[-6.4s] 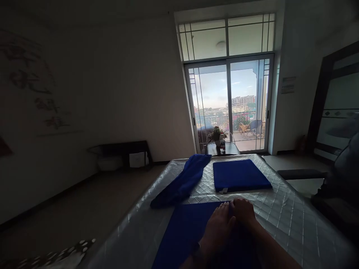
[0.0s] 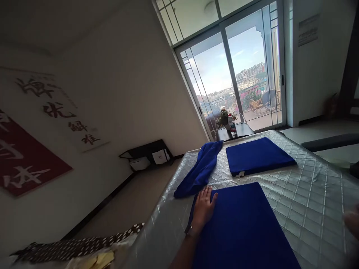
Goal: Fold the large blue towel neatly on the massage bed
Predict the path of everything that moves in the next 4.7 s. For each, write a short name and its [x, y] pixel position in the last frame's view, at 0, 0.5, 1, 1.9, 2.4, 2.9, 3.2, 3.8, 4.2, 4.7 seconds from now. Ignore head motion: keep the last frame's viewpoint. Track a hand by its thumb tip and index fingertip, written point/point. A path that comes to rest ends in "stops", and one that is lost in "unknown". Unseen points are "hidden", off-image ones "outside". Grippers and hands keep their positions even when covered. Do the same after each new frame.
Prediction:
large blue folded towel: [238, 228] [238, 228] [238, 228] [238, 228] [234, 225] [224, 225] [232, 226] [232, 229] [236, 229] [232, 228]
left hand: [216, 195]/[212, 188] [216, 194]/[212, 187] [215, 194]/[211, 187] [214, 195]/[211, 187] [222, 194]/[216, 186] [257, 192]/[252, 181] [227, 198]/[223, 188] [210, 197]/[206, 189] stops

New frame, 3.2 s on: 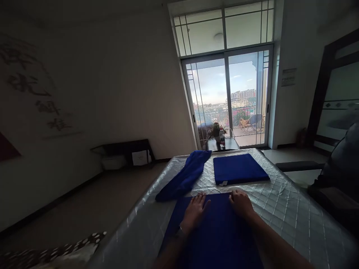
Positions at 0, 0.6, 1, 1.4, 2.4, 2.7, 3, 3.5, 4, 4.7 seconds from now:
large blue folded towel: [210, 232] [210, 234] [214, 234] [210, 233] [206, 225] [207, 227] [202, 232] [202, 233] [203, 230] [210, 237]
left hand: [209, 204]/[207, 195] [194, 201]/[191, 194] [193, 202]/[190, 194] [193, 203]/[191, 195] [237, 216]/[240, 199] [239, 203]/[242, 192] [240, 201]/[235, 188] [242, 203]/[234, 190] [234, 208]/[233, 194] [192, 205]/[189, 194]
right hand: [231, 196]/[231, 197] [229, 196]/[227, 196] [225, 201]/[227, 195] [222, 204]/[228, 193] [228, 206]/[226, 194] [226, 207]/[225, 193] [228, 209]/[227, 193] [226, 211]/[225, 195] [226, 208]/[228, 193] [225, 204]/[231, 193]

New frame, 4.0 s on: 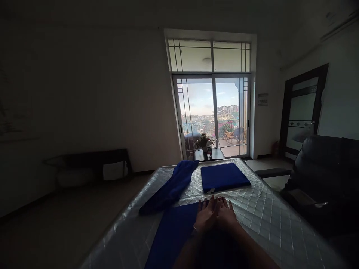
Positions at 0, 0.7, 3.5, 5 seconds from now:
large blue folded towel: [192, 238] [199, 243] [201, 247] [194, 247]
left hand: [221, 210]/[220, 198] [181, 212]/[178, 203] [182, 219]/[181, 209] [224, 227]/[222, 211]
right hand: [214, 212]/[216, 198] [213, 208]/[218, 198] [218, 208]/[220, 198] [219, 225]/[222, 210]

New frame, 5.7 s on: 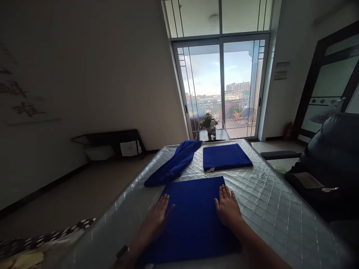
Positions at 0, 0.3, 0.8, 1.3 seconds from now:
left hand: [172, 207]/[169, 196] [164, 209]/[160, 199] [221, 219]/[221, 198] [168, 224]/[167, 206]
right hand: [217, 199]/[220, 188] [217, 201]/[222, 189] [217, 214]/[217, 199] [214, 210]/[219, 197]

